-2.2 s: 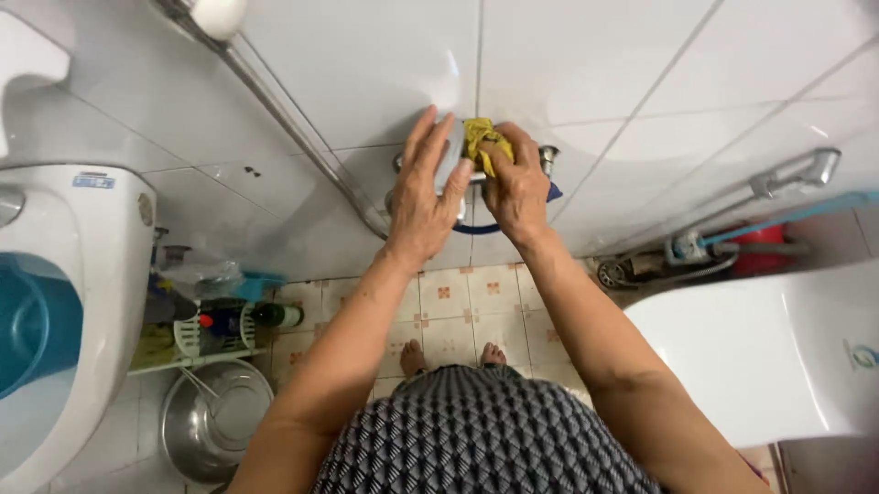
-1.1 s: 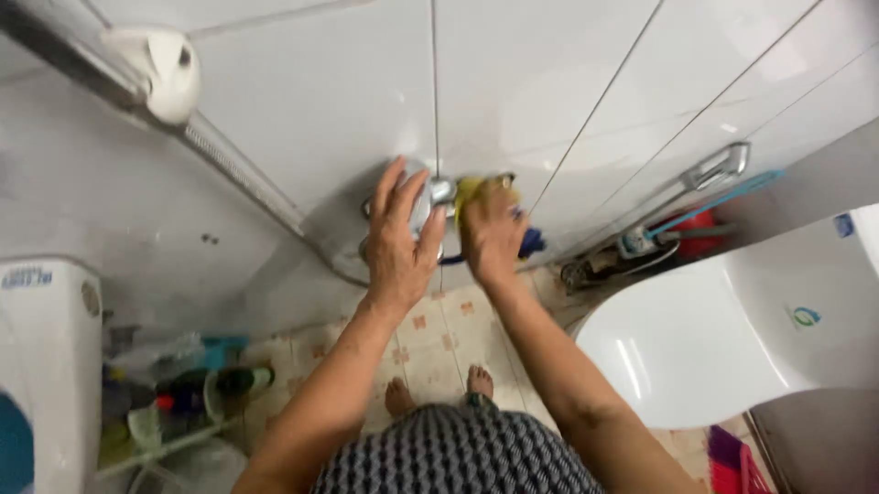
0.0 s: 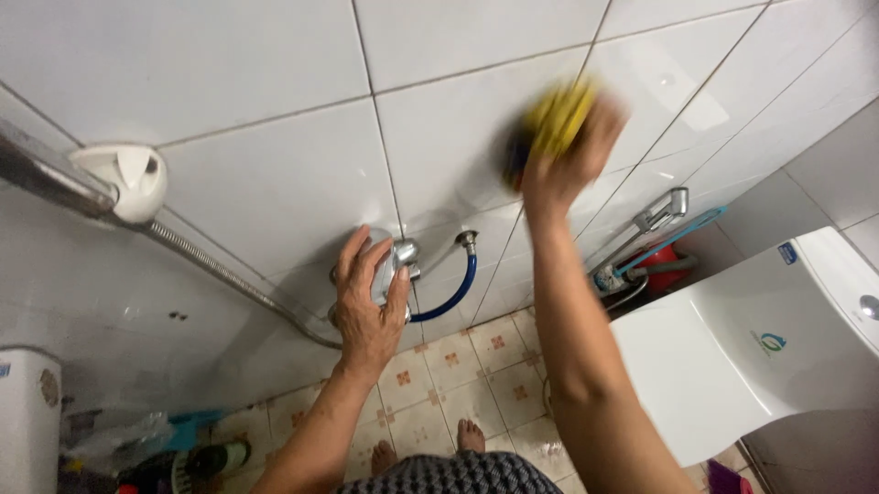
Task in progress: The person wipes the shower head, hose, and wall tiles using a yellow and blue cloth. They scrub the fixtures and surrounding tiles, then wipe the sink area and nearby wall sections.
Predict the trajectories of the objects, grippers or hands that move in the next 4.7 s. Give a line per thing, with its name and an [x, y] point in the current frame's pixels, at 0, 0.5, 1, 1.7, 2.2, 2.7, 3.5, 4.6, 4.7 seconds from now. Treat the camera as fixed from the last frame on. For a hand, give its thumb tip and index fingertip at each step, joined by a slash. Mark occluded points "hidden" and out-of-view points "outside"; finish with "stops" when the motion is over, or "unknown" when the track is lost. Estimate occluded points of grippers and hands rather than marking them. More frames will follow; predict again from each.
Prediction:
yellow and blue cloth: [552, 130] [594, 57] [567, 7] [563, 22] [560, 32] [251, 239] outside [48, 296] [40, 312]
left hand: [405, 272]/[389, 246] [402, 275]/[387, 250] [428, 201]/[393, 129] [422, 189]/[374, 122] [426, 169]/[382, 90] [321, 318]/[193, 280] outside outside outside
right hand: [552, 117]/[572, 100] [564, 54]/[610, 32] outside unknown

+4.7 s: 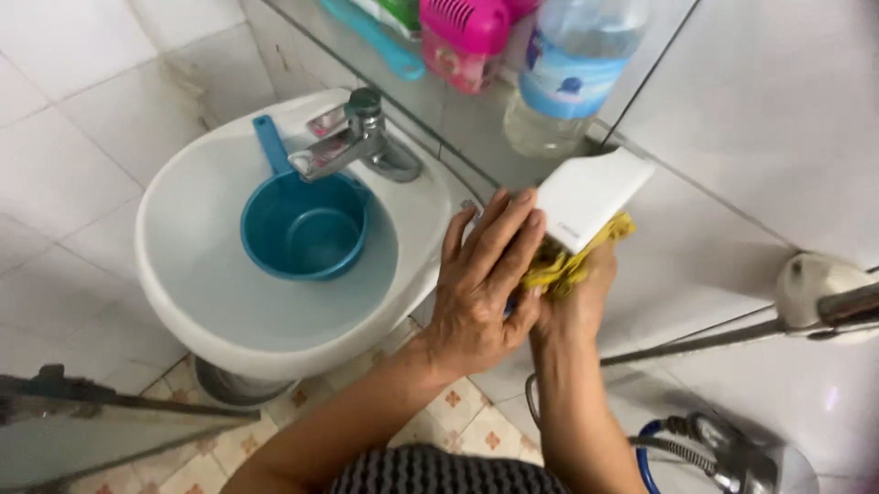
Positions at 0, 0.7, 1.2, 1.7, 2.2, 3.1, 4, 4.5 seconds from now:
yellow and blue cloth: [574, 255] [600, 270] [582, 191] [576, 188] [560, 320] outside outside [810, 457]
left hand: [531, 278]/[532, 207] [535, 307]/[531, 209] [532, 286]/[519, 194] [523, 273]/[509, 197] [515, 320]/[545, 294] [687, 445]/[706, 417] [704, 449]/[791, 450] [701, 461]/[770, 447]
right hand: [598, 226]/[578, 204] [615, 258]/[610, 227] [605, 188]/[622, 171] [590, 194]/[606, 171] [536, 329]/[576, 315] [769, 493]/outside [760, 474]/[780, 477] [813, 433]/[822, 420]

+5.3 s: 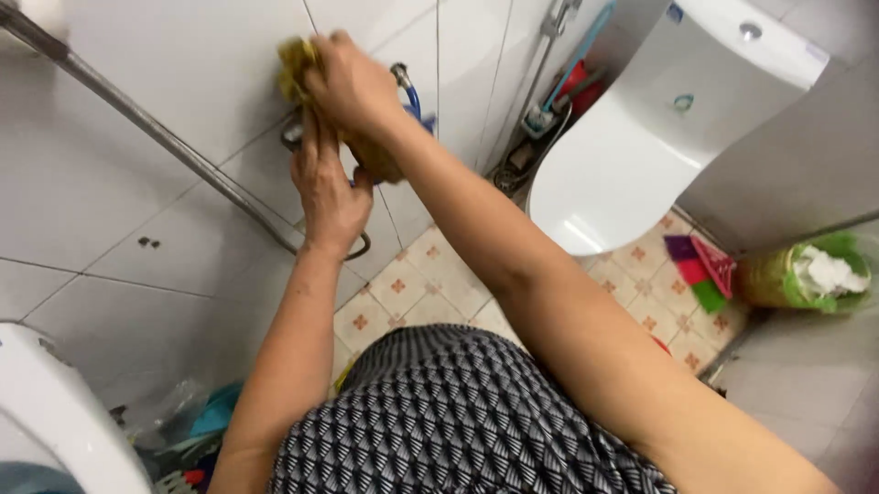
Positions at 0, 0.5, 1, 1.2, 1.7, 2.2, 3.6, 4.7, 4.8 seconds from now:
yellow and blue cloth: [330, 93] [365, 99] [323, 171] [309, 122] [313, 122] [303, 150] [326, 126] [400, 81] [340, 71]
left hand: [362, 169]/[323, 106] [356, 183]/[312, 130] [325, 186]/[305, 161] [313, 141]/[291, 109] [294, 133]/[303, 115] [281, 145]/[288, 128] [312, 124]/[300, 81] [312, 114]/[301, 83] [336, 105]/[307, 77]
right hand: [312, 77]/[316, 55] [359, 70]/[365, 71] [379, 141]/[373, 142] [347, 97]/[338, 68] [327, 95]/[310, 76] [328, 92]/[311, 77] [329, 92]/[315, 76] [384, 77]/[380, 44] [355, 70]/[342, 45]

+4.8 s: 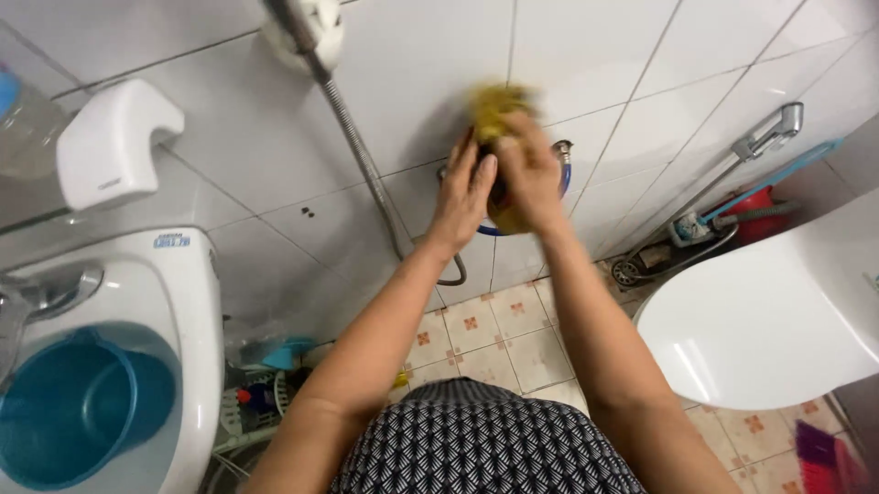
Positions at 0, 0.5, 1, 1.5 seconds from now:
yellow and blue cloth: [503, 134] [494, 133] [568, 147] [574, 142]
right hand: [516, 138]/[514, 114] [501, 143]/[502, 123] [574, 146]/[590, 135] [538, 157]/[569, 141]

